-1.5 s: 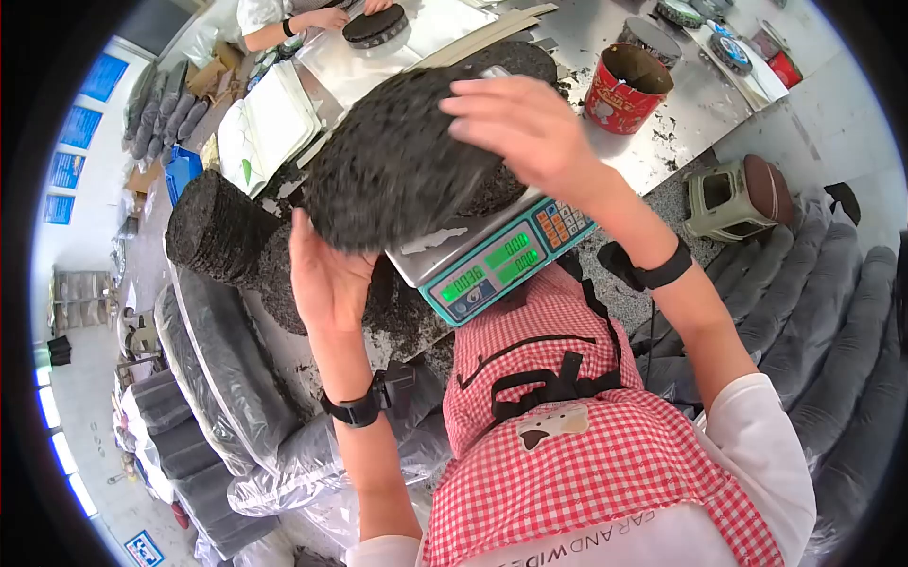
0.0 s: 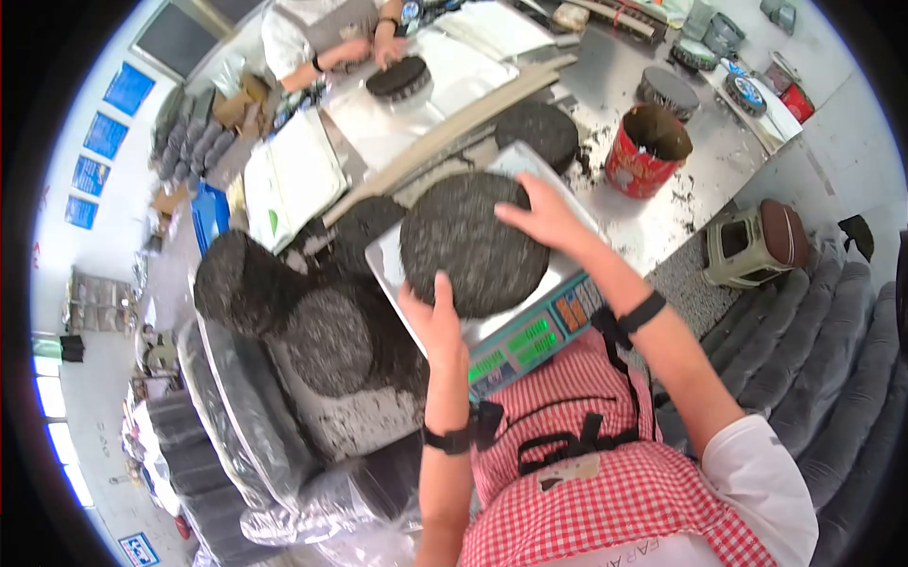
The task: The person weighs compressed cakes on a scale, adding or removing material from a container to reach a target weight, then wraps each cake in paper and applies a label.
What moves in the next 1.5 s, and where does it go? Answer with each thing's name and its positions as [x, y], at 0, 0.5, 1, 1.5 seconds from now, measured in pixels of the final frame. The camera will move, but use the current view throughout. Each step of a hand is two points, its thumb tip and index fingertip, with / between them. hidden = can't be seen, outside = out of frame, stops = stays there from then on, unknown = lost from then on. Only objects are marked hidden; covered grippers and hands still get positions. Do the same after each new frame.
dark round compressed tea cake: [474, 244] [428, 217] [390, 164] [427, 187]
dark round compressed tea cake: [538, 135] [538, 135] [516, 123] [501, 125]
left hand: [435, 275]/[409, 275] [390, 273]/[346, 254] [364, 165]/[355, 166] [409, 185]/[395, 186]
right hand: [499, 211]/[512, 179] [514, 210]/[502, 148] [534, 151]/[535, 128] [516, 154]/[517, 132]

